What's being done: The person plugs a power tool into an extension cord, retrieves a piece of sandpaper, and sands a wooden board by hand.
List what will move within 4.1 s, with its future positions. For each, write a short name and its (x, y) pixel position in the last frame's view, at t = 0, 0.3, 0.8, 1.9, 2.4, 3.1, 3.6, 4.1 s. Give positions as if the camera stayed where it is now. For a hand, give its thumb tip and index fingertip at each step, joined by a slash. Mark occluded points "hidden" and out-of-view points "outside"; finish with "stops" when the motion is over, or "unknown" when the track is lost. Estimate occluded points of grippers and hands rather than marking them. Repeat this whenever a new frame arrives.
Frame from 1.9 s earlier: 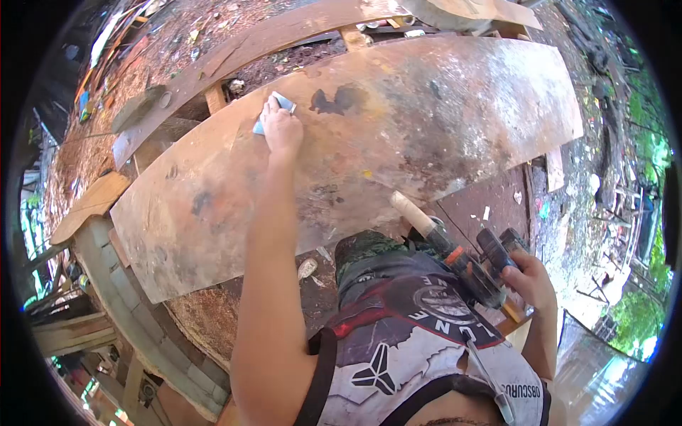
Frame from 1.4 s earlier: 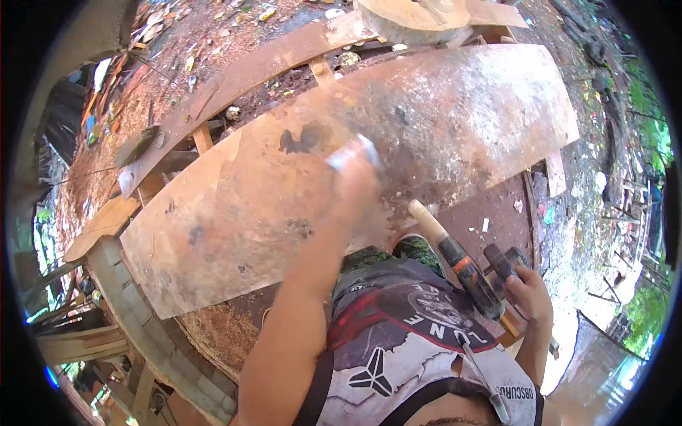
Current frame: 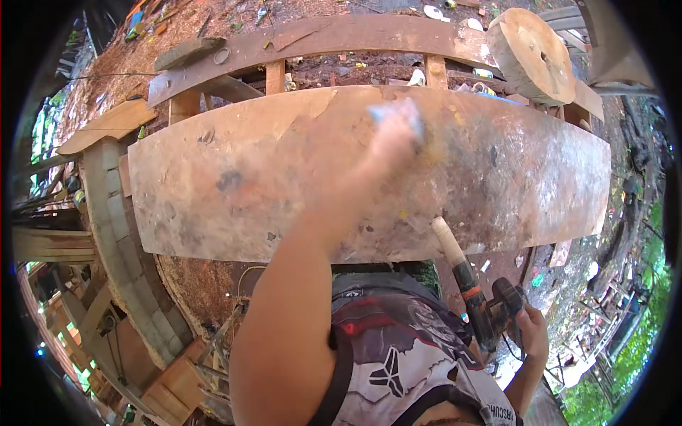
blue sandpaper: (396, 119) (377, 128) (315, 115) (261, 115) (293, 168) (269, 184) (274, 235) (233, 236)
cordless blower with pale nozzle: (482, 305) (482, 299) (474, 301) (415, 333) (397, 320) (373, 332) (374, 343) (371, 368)
left hand: (418, 160)/(419, 152) (389, 128)/(388, 123) (347, 122)/(336, 107) (277, 115)/(273, 105) (286, 150)/(283, 138) (279, 189)/(273, 172) (270, 229)/(260, 213) (258, 247)/(255, 238)
right hand: (520, 306)/(509, 309) (517, 304)/(509, 308) (511, 313)/(506, 306) (442, 352)/(456, 345) (420, 343)/(440, 330) (396, 354)/(418, 341) (391, 362)/(415, 349) (386, 389)/(407, 370)

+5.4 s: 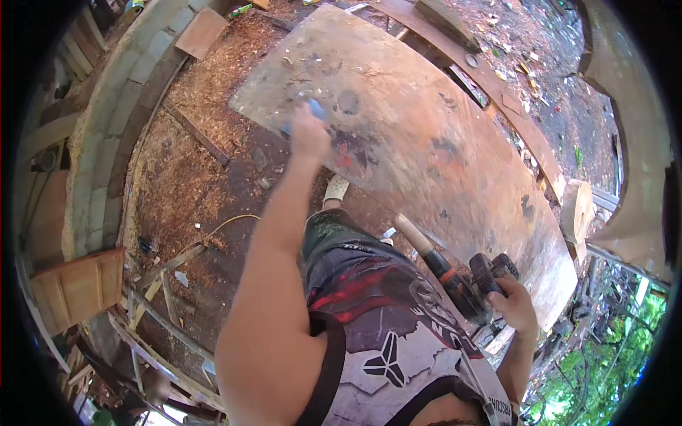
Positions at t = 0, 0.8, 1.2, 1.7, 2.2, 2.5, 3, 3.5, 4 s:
blue sandpaper: (304, 117) (312, 105) (269, 87) (288, 120) (252, 99) (237, 90) (383, 97) (360, 134) (412, 178)
cordless blower with pale nozzle: (464, 285) (435, 243) (429, 243) (432, 241) (442, 255) (433, 248) (450, 274) (491, 302) (487, 295)
left hand: (329, 130)/(325, 124) (322, 108)/(319, 91) (293, 108)/(288, 91) (303, 124)/(298, 120) (274, 107)/(271, 106) (257, 89)/(254, 85) (381, 106)/(378, 102) (366, 132)/(367, 116) (424, 199)/(422, 197)
right hand: (488, 293)/(489, 287) (475, 249)/(469, 255) (466, 247)/(463, 251) (465, 249)/(468, 245) (478, 261)/(473, 269) (472, 262)/(466, 263) (485, 287)/(470, 296) (506, 317)/(491, 319) (507, 312)/(493, 314)

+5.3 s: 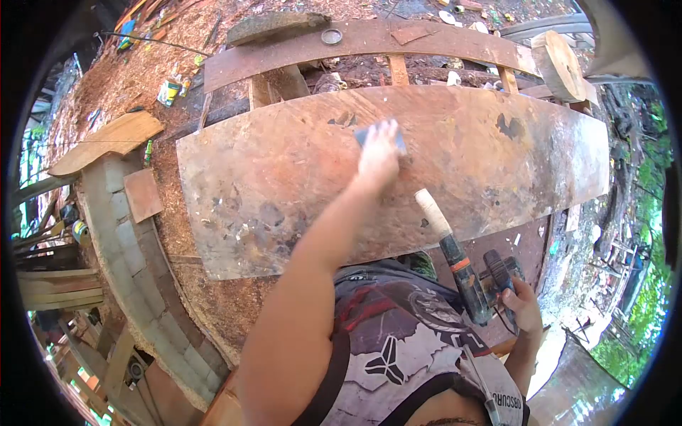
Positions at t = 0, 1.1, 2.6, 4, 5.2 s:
blue sandpaper: (379, 140) (278, 118) (213, 149) (222, 186) (219, 191)
cordless blower with pale nozzle: (473, 279) (444, 279) (409, 279) (406, 279) (367, 299)
left hand: (388, 140)/(385, 129) (307, 126)/(295, 107) (203, 141)/(204, 140) (234, 180)/(223, 175) (223, 183)/(221, 179)
right hand: (507, 290)/(498, 287) (480, 287)/(478, 275) (441, 292)/(451, 275) (438, 290)/(444, 272) (396, 311)/(402, 280)

